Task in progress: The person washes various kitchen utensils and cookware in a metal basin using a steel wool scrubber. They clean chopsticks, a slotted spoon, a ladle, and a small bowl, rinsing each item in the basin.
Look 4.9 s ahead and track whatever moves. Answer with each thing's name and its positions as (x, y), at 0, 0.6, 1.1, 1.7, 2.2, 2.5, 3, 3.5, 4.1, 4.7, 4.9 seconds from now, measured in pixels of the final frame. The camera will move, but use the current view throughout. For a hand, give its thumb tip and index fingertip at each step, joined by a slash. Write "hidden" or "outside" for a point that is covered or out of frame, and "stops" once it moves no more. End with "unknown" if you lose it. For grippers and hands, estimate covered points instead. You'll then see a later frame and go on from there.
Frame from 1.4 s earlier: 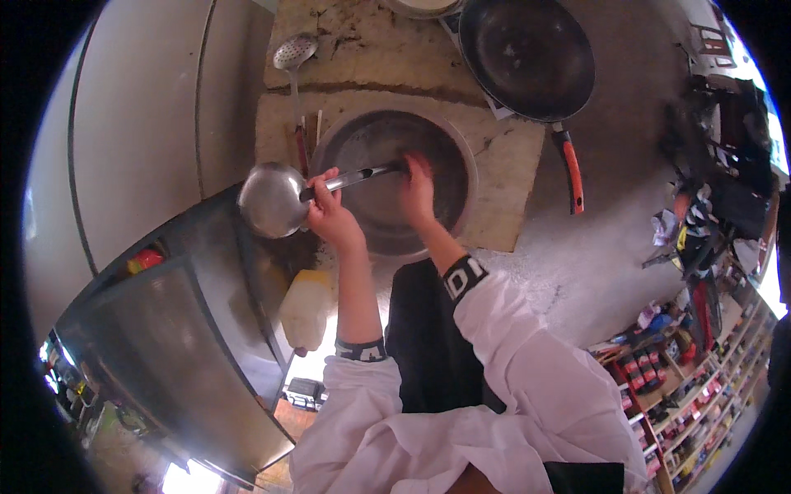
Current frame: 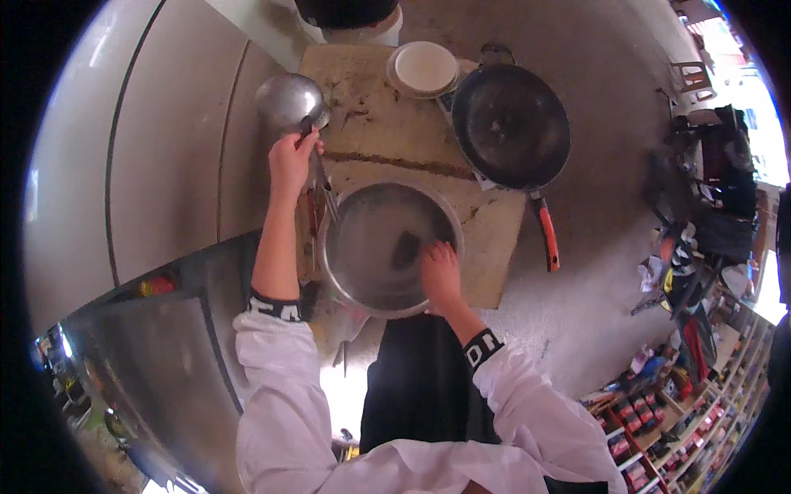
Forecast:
steel ladle: (305, 126) (338, 127) (347, 125) stops
small white bowl: (425, 67) (425, 67) (431, 71) (376, 119) (359, 239) (368, 238) (381, 238) (384, 229) (384, 231) (382, 233) (384, 238)
steel wool scrubber: (407, 251) (407, 251) (407, 251) (407, 251) (401, 237) (403, 235) (384, 246) (391, 233) (387, 241) (400, 239) (400, 237)
left hand: (315, 132)/(315, 139) (332, 133)/(335, 138) (415, 81)/(401, 82) (363, 147)/(366, 137) (371, 261)/(342, 257) (372, 259)/(347, 255) (363, 237)/(360, 238) (370, 230)/(363, 235) (368, 234)/(362, 233) (385, 249)/(372, 241) (387, 258)/(376, 245)
right hand: (423, 266)/(423, 253) (422, 271)/(423, 264) (425, 275)/(424, 266) (417, 271)/(416, 264) (406, 251)/(403, 233) (404, 245)/(402, 230) (386, 269)/(381, 250) (393, 256)/(384, 239) (398, 264)/(384, 243) (397, 234)/(411, 234) (398, 234)/(412, 230)

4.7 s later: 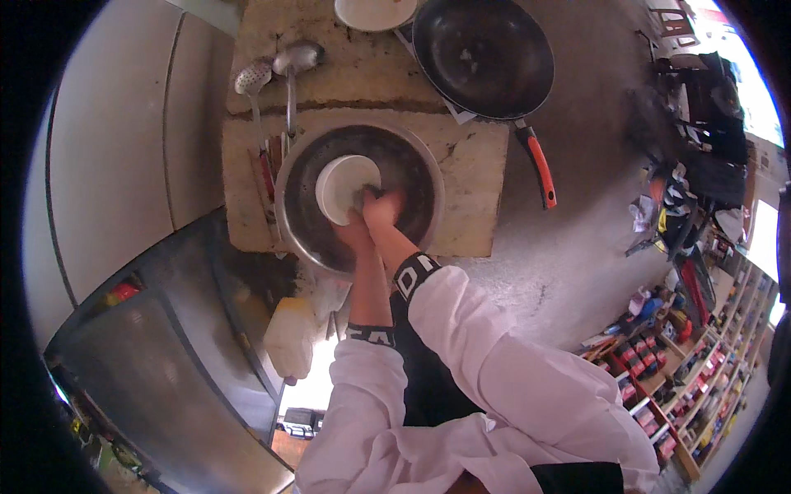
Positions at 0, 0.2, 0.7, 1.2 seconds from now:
left hand: (353, 207)/(338, 200) (357, 216)/(344, 204) (350, 230)/(332, 212) (348, 228)/(333, 211)

